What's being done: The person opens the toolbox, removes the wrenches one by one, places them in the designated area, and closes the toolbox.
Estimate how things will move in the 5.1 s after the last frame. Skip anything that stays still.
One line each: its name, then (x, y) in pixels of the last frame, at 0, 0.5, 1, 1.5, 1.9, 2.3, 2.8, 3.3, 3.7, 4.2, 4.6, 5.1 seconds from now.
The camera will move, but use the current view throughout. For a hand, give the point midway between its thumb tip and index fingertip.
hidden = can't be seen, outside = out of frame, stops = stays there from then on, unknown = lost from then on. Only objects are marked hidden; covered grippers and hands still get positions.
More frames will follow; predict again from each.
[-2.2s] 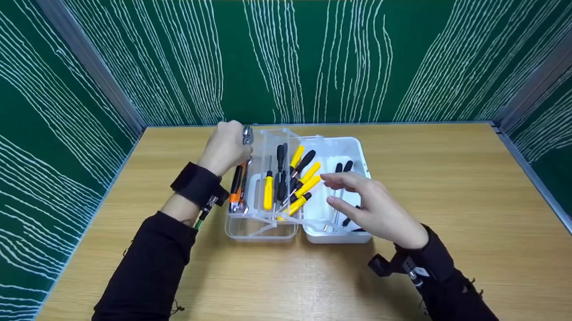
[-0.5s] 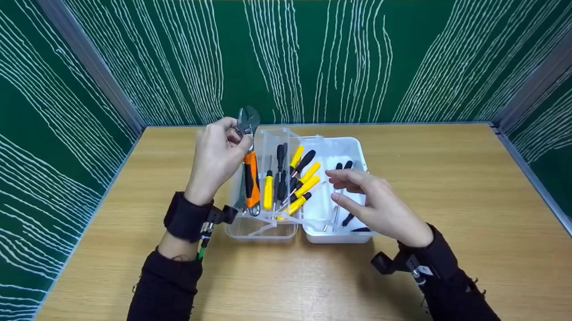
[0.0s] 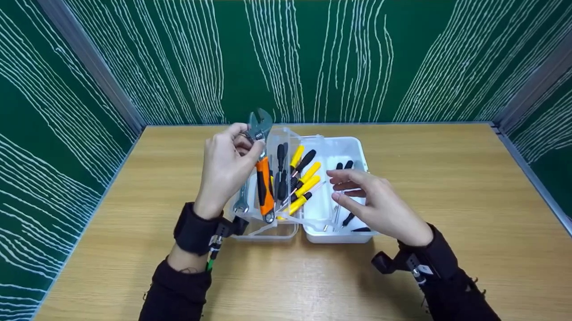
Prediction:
orange-handled adjustable wrench: (263, 166) (279, 170) (296, 173) (309, 176) (318, 178) (320, 179) (320, 177) (332, 174) (353, 172) (373, 174) (393, 176) (404, 187)
left hand: (271, 137) (288, 140) (303, 144) (314, 148) (322, 151) (326, 153) (324, 150) (306, 141) (292, 139) (292, 142) (288, 142) (285, 141)
right hand: (341, 185) (338, 187) (334, 189) (331, 192) (329, 195) (330, 198) (329, 197) (341, 190) (361, 186) (382, 185) (399, 186) (410, 195)

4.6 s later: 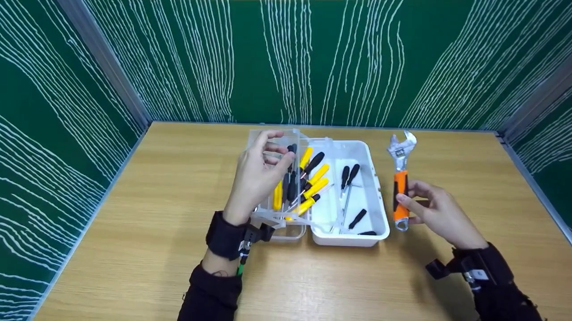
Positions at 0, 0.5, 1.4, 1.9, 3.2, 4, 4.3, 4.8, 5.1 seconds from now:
orange-handled adjustable wrench: (401, 181) (410, 192) (415, 202) stops
right hand: (406, 191) (416, 201) (426, 208) (426, 209) (430, 213) (431, 203) (428, 190) (421, 173) (412, 165)

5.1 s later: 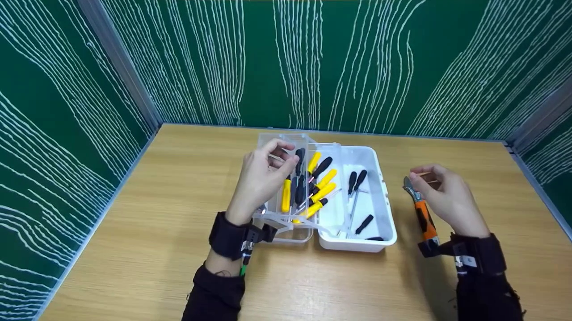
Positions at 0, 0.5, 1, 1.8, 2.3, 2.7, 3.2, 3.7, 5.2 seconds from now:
left hand: (307, 154) (310, 157) (324, 167) (327, 178) (298, 164) (288, 160) (283, 156) (285, 152) (285, 158)
right hand: (420, 172) (403, 167) (381, 175) (354, 196) (346, 203) stops

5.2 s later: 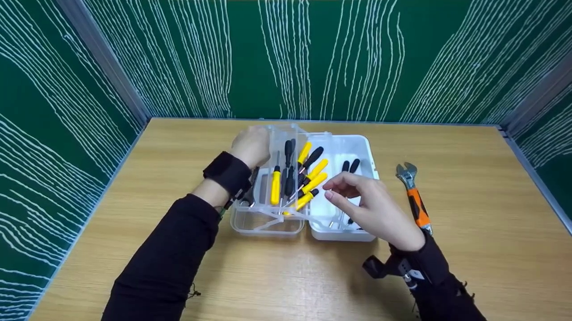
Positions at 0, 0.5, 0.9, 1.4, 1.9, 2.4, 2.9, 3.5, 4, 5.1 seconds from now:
silver open-ended wrench: (254, 177) (254, 177) (254, 178) (255, 177) (254, 176) (252, 174) (253, 167) (258, 160) (279, 162) (292, 161)
left hand: (275, 149) (275, 152) (276, 154) (280, 152) (275, 155) (274, 159) (274, 147) (276, 133) (290, 136) (290, 141)
right hand: (335, 192) (334, 192) (325, 197) (319, 192) (308, 179) (307, 178) (305, 178) (303, 178) (301, 178) (310, 174)

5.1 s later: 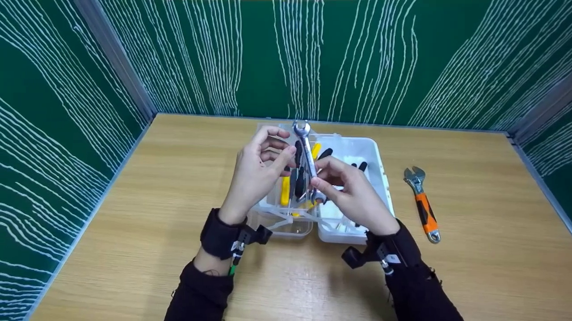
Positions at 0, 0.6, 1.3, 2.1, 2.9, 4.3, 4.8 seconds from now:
silver open-ended wrench: (310, 163) (344, 159) (402, 172) (415, 188) (415, 200) (410, 206) (409, 207)
left hand: (303, 142) (300, 146) (274, 139) (266, 136) (265, 137) (269, 140) (278, 154)
right hand: (321, 176) (352, 170) (396, 180) (414, 195) (418, 206) (417, 215) (417, 217)

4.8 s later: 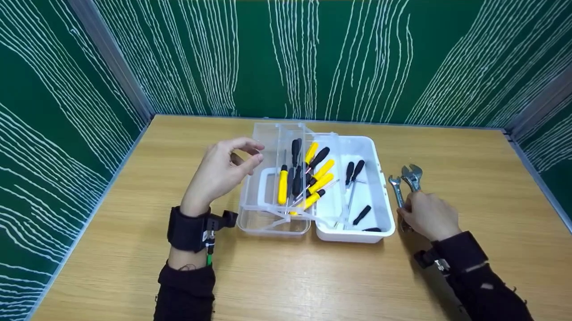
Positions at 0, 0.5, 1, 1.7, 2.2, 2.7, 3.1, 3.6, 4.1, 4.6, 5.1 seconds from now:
silver open-ended wrench: (400, 202) (410, 186) stops
white toolbox with clear hinged lid: (315, 185) (315, 185) (315, 185) (315, 184) (302, 183) (302, 182) (305, 181) (308, 179) (311, 179) (314, 177) (318, 177)
left hand: (275, 153) (266, 151) (243, 172) (260, 208) (244, 203) (240, 190) (244, 180) (249, 172) (263, 173) (278, 181) (286, 181)
right hand: (414, 214) (407, 191) (394, 182) (393, 185) (380, 188) stops

